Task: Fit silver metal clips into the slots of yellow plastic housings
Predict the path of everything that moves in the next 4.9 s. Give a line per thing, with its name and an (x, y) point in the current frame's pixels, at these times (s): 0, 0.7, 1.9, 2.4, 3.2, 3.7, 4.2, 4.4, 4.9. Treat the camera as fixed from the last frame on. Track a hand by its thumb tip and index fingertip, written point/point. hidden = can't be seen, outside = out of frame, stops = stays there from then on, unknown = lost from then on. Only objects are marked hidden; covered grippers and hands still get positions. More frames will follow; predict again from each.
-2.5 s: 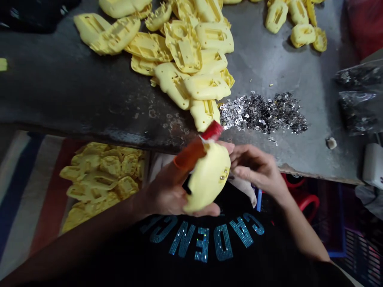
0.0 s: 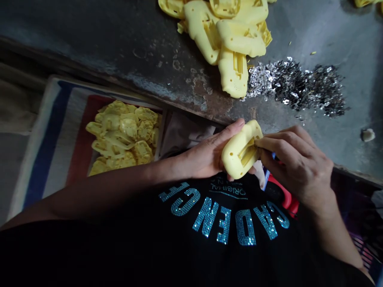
yellow plastic housing: (242, 150) (255, 153) (223, 114) (225, 118) (235, 135) (242, 147) (244, 148) (242, 147) (237, 144)
silver metal clip: hidden hidden hidden hidden (265, 137) (258, 132) hidden hidden hidden
left hand: (252, 118)/(267, 139) (264, 156)/(267, 123) (216, 105)/(229, 92) (220, 107)/(230, 100) (235, 111)/(248, 123) (245, 123)/(261, 131) (249, 127)/(260, 132) (245, 124)/(258, 130) (236, 117)/(262, 128)
right hand: (259, 151)/(250, 149) (256, 153)/(269, 124) (264, 107)/(259, 105) (262, 113)/(258, 114) (262, 141)/(263, 141) (260, 135)/(258, 135) (263, 135)/(261, 137) (259, 134)/(257, 135) (257, 143)/(246, 133)

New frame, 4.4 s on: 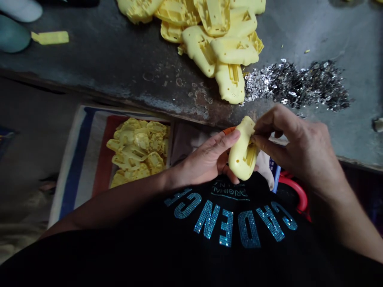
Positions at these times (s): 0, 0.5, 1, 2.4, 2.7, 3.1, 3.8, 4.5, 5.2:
yellow plastic housing: (235, 50) (235, 50) (235, 50) (229, 48) (251, 92) (254, 151) (247, 139) (244, 144) (239, 143)
silver metal clip: hidden hidden hidden hidden hidden hidden (293, 126) (286, 128) (284, 124)
left hand: (243, 128)/(259, 132) (234, 122)/(262, 129) (248, 147)/(251, 129) unknown
right hand: (259, 135)/(257, 136) (259, 144)/(246, 135) (254, 144)/(251, 121) (243, 63)/(237, 55) (231, 140)/(245, 129) (282, 150)/(280, 150) (297, 130)/(291, 126) (289, 128)/(291, 129) (288, 128)/(284, 126)

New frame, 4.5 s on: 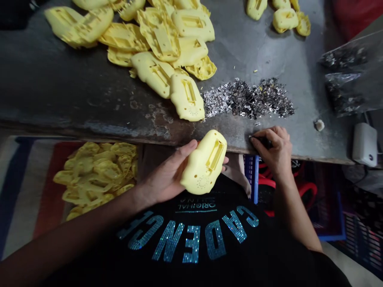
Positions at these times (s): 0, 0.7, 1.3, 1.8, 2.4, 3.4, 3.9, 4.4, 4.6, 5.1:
yellow plastic housing: (204, 163) (202, 161) (205, 168) (201, 177) (203, 178) (208, 178) (186, 175) (164, 140) (155, 125) (183, 141)
silver metal clip: (250, 137) (247, 135) (232, 146) (223, 151) (225, 154) hidden hidden hidden hidden hidden
left hand: (201, 139)/(221, 148) (200, 137)/(219, 148) (205, 145)/(224, 147) (205, 150)/(226, 151) (204, 149)/(228, 150) (212, 177)/(224, 162) unknown
right hand: (253, 137)/(254, 138) (251, 138)/(248, 136) (238, 150)/(235, 149) (230, 156)/(222, 156) (233, 160)/(219, 156) (229, 160)/(228, 154) (195, 157)/(203, 150) (220, 107)/(211, 108) (228, 115)/(217, 118) (230, 131)/(229, 132)

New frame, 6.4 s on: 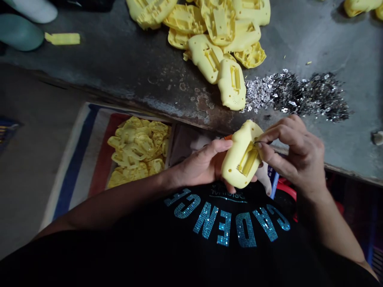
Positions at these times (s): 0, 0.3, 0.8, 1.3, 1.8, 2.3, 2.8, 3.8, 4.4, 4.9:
yellow plastic housing: (243, 155) (242, 154) (242, 157) (241, 157) (243, 157) (244, 157) (244, 157) (267, 141) (299, 61) (271, 121)
left hand: (233, 137)/(261, 141) (233, 140)/(258, 140) (233, 144)/(255, 140) (232, 141)/(258, 143) (233, 142)/(259, 141) (232, 145)/(258, 144) (233, 144)/(257, 141) (264, 127)/(271, 136) (303, 81)/(310, 41) (281, 100)/(281, 113)
right hand: (259, 142)/(260, 148) (254, 143)/(258, 147) (253, 147)/(256, 150) (256, 149)/(254, 148) (259, 154)/(250, 150) (261, 155)/(255, 152) (262, 154)/(255, 149) (278, 138)/(284, 114) (282, 73)/(307, 36) (281, 112)/(286, 82)

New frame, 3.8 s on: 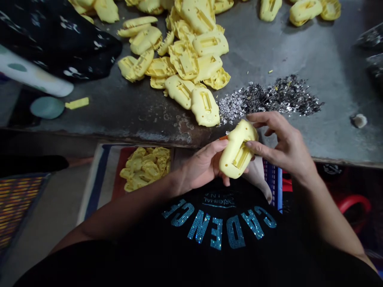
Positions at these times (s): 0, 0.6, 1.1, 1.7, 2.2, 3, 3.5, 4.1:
yellow plastic housing: (238, 149) (244, 80) (234, 132) (235, 165) (246, 173) (204, 149) (205, 148) (209, 152)
left hand: (229, 138)/(247, 142) (246, 96)/(247, 64) (231, 115)/(247, 121) (233, 166)/(241, 145) (245, 204)/(254, 166) (195, 145)/(207, 134) (195, 140)/(212, 135) (197, 145)/(217, 136)
right hand: (245, 145)/(245, 123) (237, 90)/(245, 60) (238, 124)/(237, 99) (242, 160)/(240, 131) (248, 184)/(273, 153) (246, 123)/(246, 126) (262, 128)/(259, 129) (255, 132)/(256, 134)

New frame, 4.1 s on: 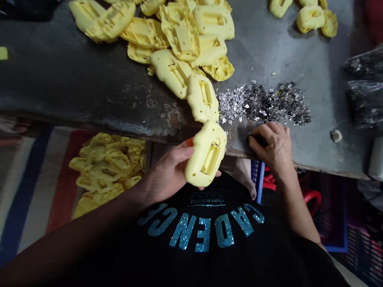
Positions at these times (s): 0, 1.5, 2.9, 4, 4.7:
yellow plastic housing: (206, 154) (217, 169) (213, 172) hidden hidden
yellow plastic housing: (203, 99) (203, 99) (203, 99) (201, 97) (195, 168)
silver metal clip: (250, 134) (234, 160) hidden hidden hidden
left hand: (194, 146)/(215, 136) (208, 153)/(231, 162) (208, 190)/(218, 148) (116, 174)/(101, 154) (200, 148)/(214, 144)
right hand: (252, 135)/(252, 137) (238, 166)/(230, 165) (218, 167)/(216, 138) (193, 118)/(206, 75) (271, 133)/(268, 128)

